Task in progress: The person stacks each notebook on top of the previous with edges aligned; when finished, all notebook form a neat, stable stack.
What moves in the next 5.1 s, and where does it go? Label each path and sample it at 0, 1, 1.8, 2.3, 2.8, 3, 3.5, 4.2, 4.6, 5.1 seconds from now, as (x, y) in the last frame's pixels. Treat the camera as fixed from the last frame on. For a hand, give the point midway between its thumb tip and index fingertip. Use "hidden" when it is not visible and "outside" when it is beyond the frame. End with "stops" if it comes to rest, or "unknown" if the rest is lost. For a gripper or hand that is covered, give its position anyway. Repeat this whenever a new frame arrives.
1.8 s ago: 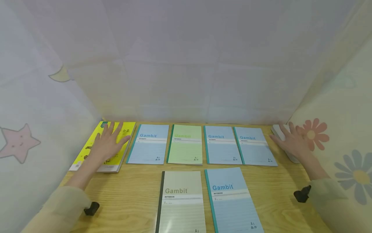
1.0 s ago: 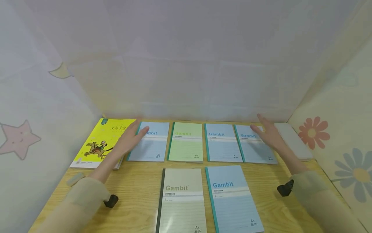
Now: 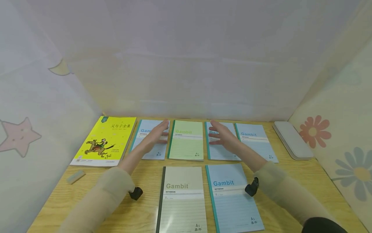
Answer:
green Gambit notebook: (187, 140) (187, 138) (201, 131) (216, 133) (223, 135) stops
left hand: (162, 121) (166, 129) (180, 127) (194, 130) (201, 134) (203, 135) stops
right hand: (206, 121) (197, 134) (211, 127) (226, 128) (232, 131) (232, 132) stops

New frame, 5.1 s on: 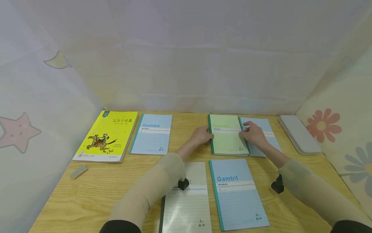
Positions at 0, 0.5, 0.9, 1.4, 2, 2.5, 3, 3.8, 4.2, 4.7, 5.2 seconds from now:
blue Gambit notebook: (237, 192) (237, 192) (237, 192) (237, 192) (238, 191) (239, 185) (236, 156) (233, 128) (230, 131) stops
left hand: (207, 133) (202, 134) (204, 153) (208, 165) (209, 169) (212, 168) (210, 144) (210, 123) (211, 128) stops
right hand: (237, 129) (243, 139) (244, 152) (244, 162) (245, 167) (244, 162) (246, 136) (240, 118) (235, 121) (235, 123) (235, 124)

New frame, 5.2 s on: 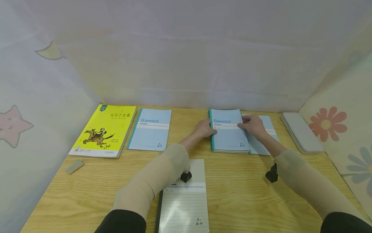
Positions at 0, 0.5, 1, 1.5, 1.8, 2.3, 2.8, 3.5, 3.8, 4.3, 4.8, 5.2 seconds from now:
blue Gambit notebook: (229, 130) (228, 130) (228, 130) (226, 130) (226, 130) (225, 131) (221, 136) stops
beige Gambit notebook: (183, 193) (183, 193) (183, 193) (183, 193) (183, 193) (183, 193) (183, 193) (183, 193) (183, 193) (183, 193) (182, 186) (188, 162)
left hand: (210, 127) (210, 127) (209, 126) (209, 126) (208, 126) (208, 126) (192, 120) (154, 155) (153, 160) (155, 164) (160, 165) (163, 145)
right hand: (235, 121) (235, 122) (236, 124) (236, 123) (238, 121) (237, 119) (218, 129) (198, 163) (197, 166) (199, 167) (196, 168) (199, 148)

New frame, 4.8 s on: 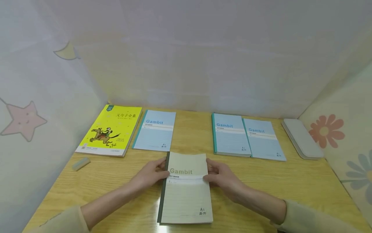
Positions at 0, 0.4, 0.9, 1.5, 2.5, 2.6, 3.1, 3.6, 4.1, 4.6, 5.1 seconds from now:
beige Gambit notebook: (185, 186) (191, 163) (207, 134) (228, 122) (234, 129) (234, 129) (233, 131) stops
left hand: (165, 165) (168, 145) (183, 120) (205, 116) (212, 126) (212, 126) (214, 129) (212, 128) stops
right hand: (200, 168) (204, 149) (218, 126) (240, 116) (244, 126) (243, 126) stops

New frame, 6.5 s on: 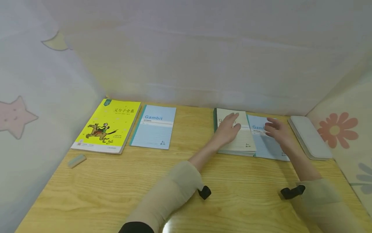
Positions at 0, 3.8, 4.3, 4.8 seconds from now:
blue Gambit notebook: (269, 138) (272, 145) (277, 156) (277, 157)
left hand: (233, 118) (266, 139) unknown
right hand: (261, 122) (265, 142) (268, 152) (289, 150)

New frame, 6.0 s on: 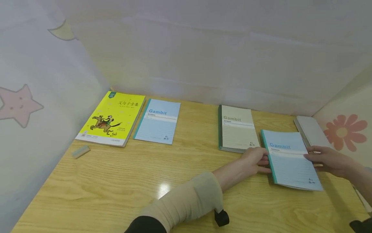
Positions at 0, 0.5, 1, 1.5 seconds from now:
blue Gambit notebook: (290, 159) (294, 135) (250, 118) hidden
left hand: (264, 154) (266, 134) (227, 118) unknown
right hand: (298, 155) (301, 130) (258, 116) unknown

